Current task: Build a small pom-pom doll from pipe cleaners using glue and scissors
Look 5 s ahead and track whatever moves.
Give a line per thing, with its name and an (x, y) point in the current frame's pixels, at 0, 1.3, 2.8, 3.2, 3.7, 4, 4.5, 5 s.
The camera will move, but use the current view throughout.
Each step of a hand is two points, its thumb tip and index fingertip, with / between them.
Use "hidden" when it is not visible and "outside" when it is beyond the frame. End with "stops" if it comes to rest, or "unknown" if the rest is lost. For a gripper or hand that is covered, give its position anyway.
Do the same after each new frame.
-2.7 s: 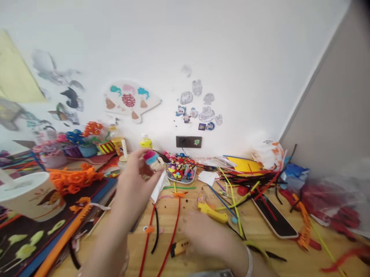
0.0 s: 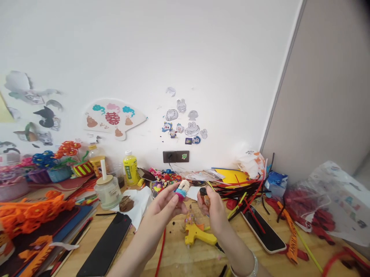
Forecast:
small doll head with pink and blue hat: (182, 190) (180, 197) (176, 201) (176, 198) (157, 227) (159, 248) (157, 250) (160, 243)
orange lighter with black top: hidden (195, 202) (192, 215) (190, 219) (187, 240) (187, 249) (154, 218) (158, 219)
left hand: (180, 193)/(181, 183) (175, 189)/(182, 191) (181, 203)/(182, 197) (178, 199)/(183, 189) (155, 233)/(164, 215) (155, 252)/(167, 234) (152, 258)/(163, 242) (156, 250)/(158, 235)

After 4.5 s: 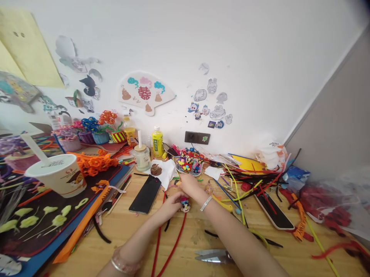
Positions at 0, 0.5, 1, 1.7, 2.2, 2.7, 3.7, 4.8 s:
left hand: (182, 209)/(190, 200) (184, 204)/(185, 195) (187, 207)/(186, 196) (187, 208)/(187, 198) (190, 203)/(190, 197) (188, 196)/(191, 200) (188, 197)/(190, 200) unknown
right hand: (178, 180)/(181, 180) (192, 207)/(189, 203) (193, 207)/(190, 205) (193, 207)/(190, 206) (193, 207)/(189, 206) (192, 208)/(188, 209) (191, 209)/(189, 210) (225, 188)/(222, 190)

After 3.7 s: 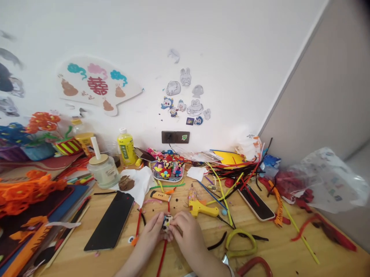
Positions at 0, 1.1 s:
right hand: (173, 226)/(169, 229) (209, 193)/(206, 196)

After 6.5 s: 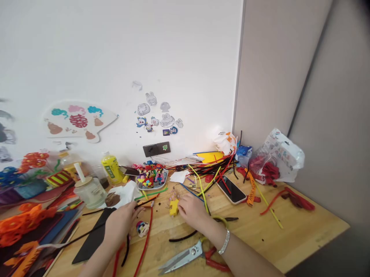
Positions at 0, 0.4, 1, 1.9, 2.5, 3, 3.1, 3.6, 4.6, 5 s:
orange lighter with black top: hidden hidden (174, 201) (184, 198) (179, 204) (180, 207) (178, 211) (179, 215) stops
long black pipe cleaner: (107, 224) (124, 202) (156, 209) (133, 227) (135, 251) stops
left hand: (140, 207)/(137, 209) (146, 206)/(148, 202) (170, 208)/(177, 199) (166, 210)/(168, 214) (164, 218)/(165, 227) (163, 224)/(166, 234) (161, 224)/(164, 236) (162, 226)/(163, 239) stops
right hand: (180, 206)/(179, 210) (187, 197)/(183, 202) (176, 200)/(172, 205) (175, 201)/(174, 206) (170, 209)/(173, 207) (178, 204)/(176, 210) (179, 204)/(178, 216) (181, 207)/(183, 221) stops

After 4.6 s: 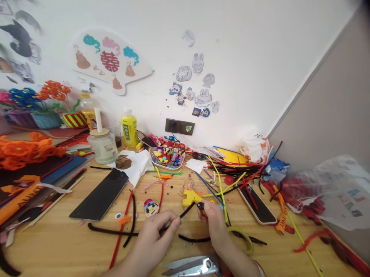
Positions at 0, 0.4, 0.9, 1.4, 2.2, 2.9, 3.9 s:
orange lighter with black top: (202, 211) (201, 212) (200, 212) (200, 211) (200, 210) (183, 226) (190, 229)
long black pipe cleaner: (142, 234) (142, 234) (143, 234) (143, 235) (143, 235) (126, 226) (181, 202)
left hand: (179, 218)/(178, 234) (180, 218)/(179, 234) (180, 217)/(177, 235) (179, 219)/(177, 236) (179, 218)/(178, 234) (169, 200)/(168, 209) (171, 206)/(175, 210)
right hand: (203, 203)/(201, 217) (202, 205)/(203, 220) (202, 204)/(203, 218) (201, 204)/(202, 218) (200, 201)/(199, 218) (176, 236)/(181, 221) (247, 179)/(246, 183)

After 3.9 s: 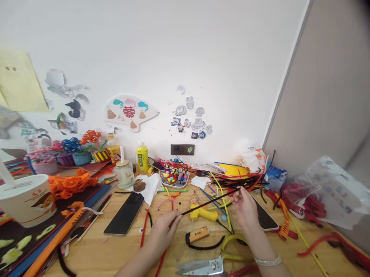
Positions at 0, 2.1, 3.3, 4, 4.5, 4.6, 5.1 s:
long black pipe cleaner: (188, 212) (213, 206) (210, 206) (212, 205) (214, 198) stops
right hand: (239, 187)/(240, 191) (192, 224)/(190, 224) (189, 221)/(190, 222) (191, 217)/(193, 223) (191, 222)/(191, 225) (191, 221)/(190, 224) (192, 221)/(192, 222)

